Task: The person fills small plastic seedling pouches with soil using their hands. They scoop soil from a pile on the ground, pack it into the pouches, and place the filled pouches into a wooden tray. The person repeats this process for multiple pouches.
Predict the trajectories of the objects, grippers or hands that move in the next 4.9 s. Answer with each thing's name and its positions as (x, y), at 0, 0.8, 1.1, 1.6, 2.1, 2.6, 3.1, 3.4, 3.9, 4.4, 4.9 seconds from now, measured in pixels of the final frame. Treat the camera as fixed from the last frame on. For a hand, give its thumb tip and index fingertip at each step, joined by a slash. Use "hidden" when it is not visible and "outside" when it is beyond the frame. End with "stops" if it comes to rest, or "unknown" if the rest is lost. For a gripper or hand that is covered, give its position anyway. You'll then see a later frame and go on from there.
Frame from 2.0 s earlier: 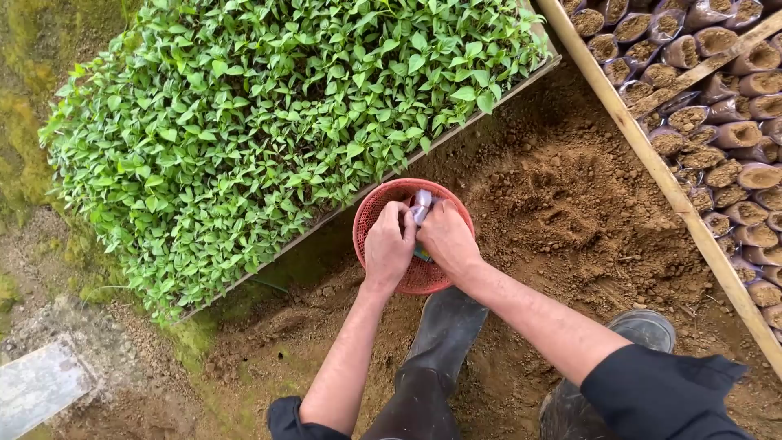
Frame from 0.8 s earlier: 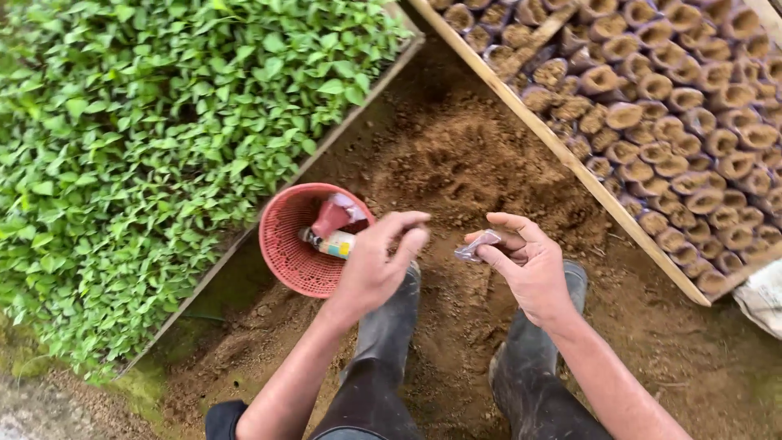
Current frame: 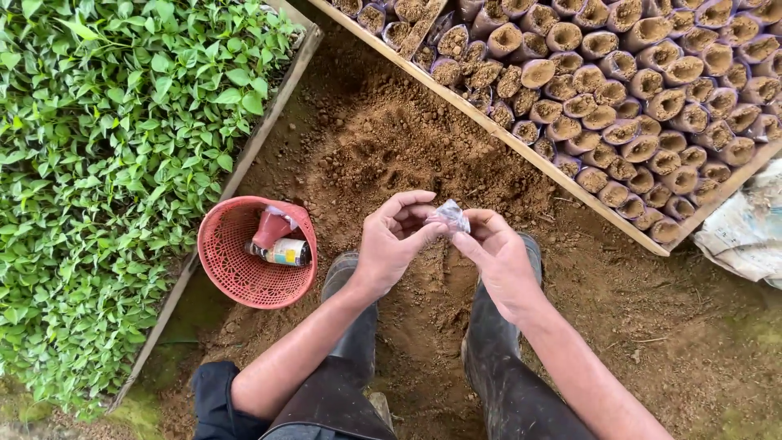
small translucent purple plastic seedling pouch: (448, 219) (440, 207) (434, 198) (430, 201) (419, 201) (427, 200) (422, 199) (347, 190) (396, 191) stops
left hand: (446, 226)/(431, 192) (430, 216)/(445, 195) (426, 200)/(424, 168) (425, 210)/(410, 161) (423, 216)/(398, 159) (409, 198)/(397, 165) (413, 202)/(398, 168) (385, 206)/(378, 180) (432, 231)/(397, 219) (423, 224)/(395, 215) (421, 219)/(397, 215)
right hand: (452, 238)/(458, 215) (436, 214)/(438, 202) (440, 202)/(438, 195) (435, 205)/(437, 199) (429, 206)/(434, 189) (416, 217)/(433, 175) (402, 228)/(407, 197) (423, 213)/(427, 188) (413, 183)/(405, 171) (411, 194)/(402, 170) (416, 200)/(399, 177)

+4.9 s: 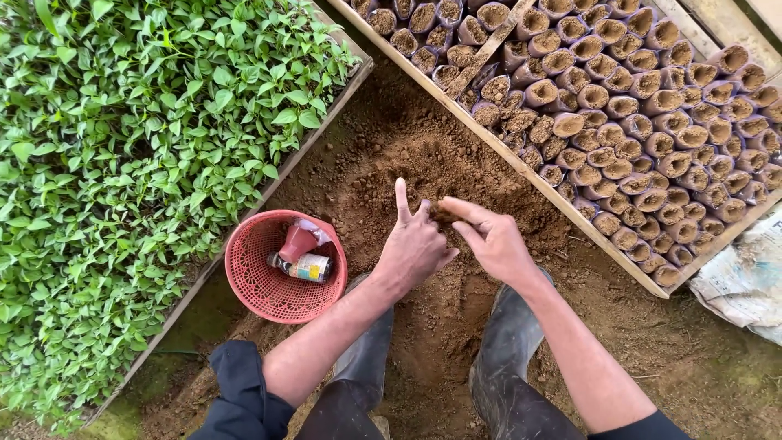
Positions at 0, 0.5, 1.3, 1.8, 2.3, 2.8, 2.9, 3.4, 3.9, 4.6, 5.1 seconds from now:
small translucent purple plastic seedling pouch: (429, 214) (424, 211) (410, 205) (418, 202) (429, 209) (419, 202) (422, 204) (407, 197) (425, 203) (393, 191) (419, 207)
left hand: (451, 246)/(427, 239) (447, 248)/(419, 243) (435, 244)/(407, 242) (441, 241)/(413, 240) (444, 244)/(418, 242) (438, 241)/(414, 235) (441, 244)/(416, 237) (416, 229)/(400, 230) (427, 238)/(418, 237) (393, 222)/(391, 221) (416, 239)/(409, 239)
right hand: (454, 228)/(441, 205) (460, 210)/(452, 204) (446, 202)/(435, 192) (460, 212)/(455, 196) (441, 220)/(434, 208) (455, 216)/(443, 211) (453, 205)/(441, 198) (441, 210)/(437, 189) (438, 207)/(427, 197) (408, 240)/(410, 211) (441, 193)/(433, 184)

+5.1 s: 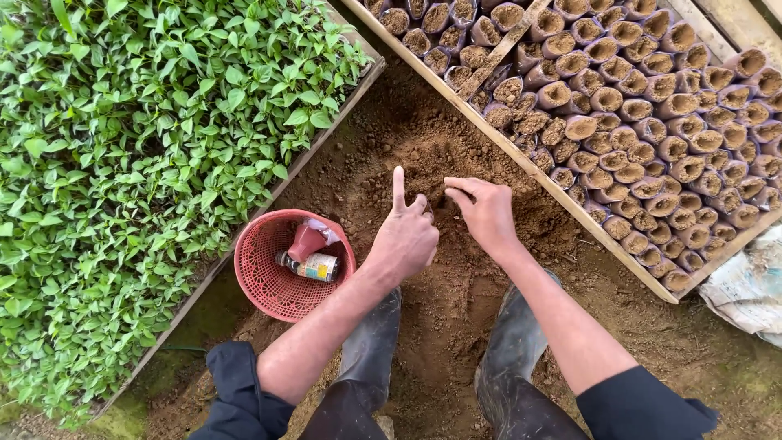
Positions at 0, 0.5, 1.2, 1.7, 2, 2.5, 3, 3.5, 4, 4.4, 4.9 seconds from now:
right hand: (449, 192)/(441, 184) (456, 199)/(452, 194) (447, 196)/(458, 205) (445, 194)/(439, 188) (449, 201)/(437, 182) (447, 192)/(446, 187) (446, 199)/(446, 195) (446, 208)/(439, 195) (436, 206)/(425, 198) (445, 214)/(429, 204) (446, 210)/(428, 206)

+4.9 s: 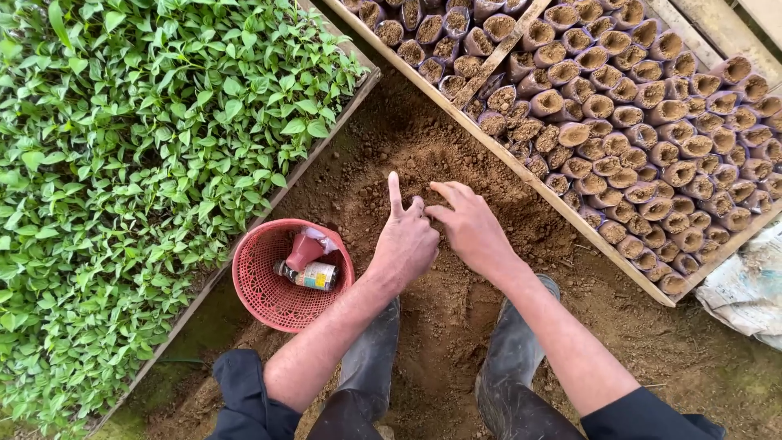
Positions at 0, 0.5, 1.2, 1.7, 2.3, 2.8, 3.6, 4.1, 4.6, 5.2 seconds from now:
small translucent purple plastic seedling pouch: (423, 211) (422, 206) (421, 215) (395, 204) (417, 212) (428, 213) (405, 206) (434, 216) stops
left hand: (429, 245)/(415, 237) (422, 239)/(424, 227) (406, 183)/(438, 209) (381, 174)/(405, 199) (403, 181)/(427, 204) (409, 178)/(437, 205) (373, 175)/(415, 198) (411, 175)/(447, 212) (434, 181)/(454, 215) (429, 178)/(449, 211)
right hand: (445, 216)/(427, 212) (439, 215)/(433, 212) (426, 227)/(424, 224) (438, 209)/(432, 194) (451, 211)/(439, 204) (457, 213)/(455, 202) (461, 203)/(454, 187) (449, 225)/(441, 211) (448, 227)/(446, 222) (449, 231)/(447, 222)

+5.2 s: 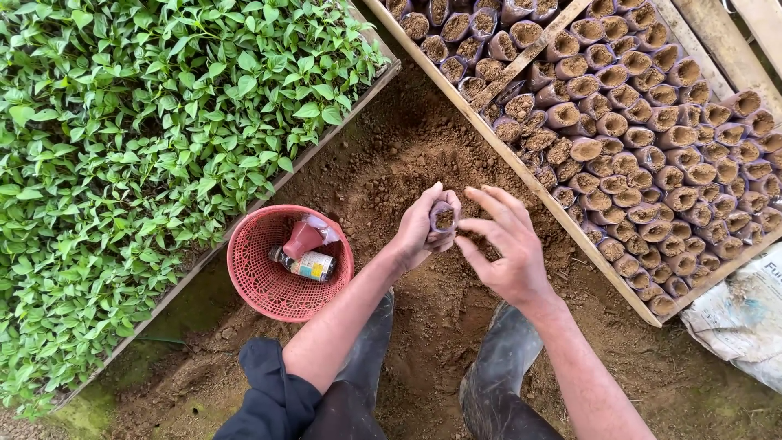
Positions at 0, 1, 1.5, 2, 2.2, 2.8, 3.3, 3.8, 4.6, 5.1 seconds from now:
small translucent purple plastic seedling pouch: (442, 219) (422, 209) (446, 220) (433, 212) (433, 213) (452, 227) (433, 209) (444, 218) (453, 223) (446, 219)
left hand: (441, 181)/(458, 215) (407, 172)/(434, 206) (441, 181)/(461, 220) (423, 172)/(445, 207) (423, 174)/(445, 211) (444, 188)/(466, 224) (428, 173)/(446, 206) (439, 184)/(454, 219) (450, 187)/(464, 217) (446, 182)/(458, 217)
right hand: (458, 236)/(458, 227) (482, 205)/(480, 182) (494, 228)/(486, 203) (488, 233)/(479, 223) (494, 228)/(494, 214) (480, 240)/(473, 226) (484, 235)/(475, 225) (468, 227)/(463, 221) (440, 254)/(440, 222) (437, 245)/(444, 218)

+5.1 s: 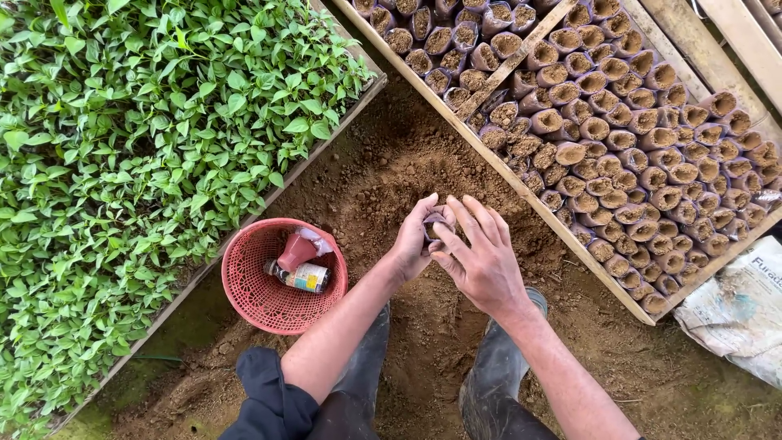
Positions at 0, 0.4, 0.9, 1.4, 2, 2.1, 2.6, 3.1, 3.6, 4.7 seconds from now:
small translucent purple plastic seedling pouch: (436, 227) (431, 225) (410, 208) (420, 218) (433, 220) (437, 223) (424, 218) (433, 222) (416, 216) (437, 223)
left hand: (435, 191)/(449, 225) (431, 189)/(447, 222) (403, 176)/(424, 205) (414, 183)/(434, 220) (426, 186)/(444, 222) (433, 188)/(448, 225) (419, 184)/(437, 218) (427, 190)/(441, 224) (401, 191)/(425, 211) (432, 187)/(448, 218)
right hand: (428, 253)/(434, 226) (437, 255)/(435, 221) (470, 233)/(458, 220) (462, 224)/(457, 219) (475, 226)/(460, 212) (461, 232)/(446, 219) (468, 230)/(455, 218) (461, 230)/(461, 223) (456, 223)/(447, 209) (434, 251)/(433, 222)

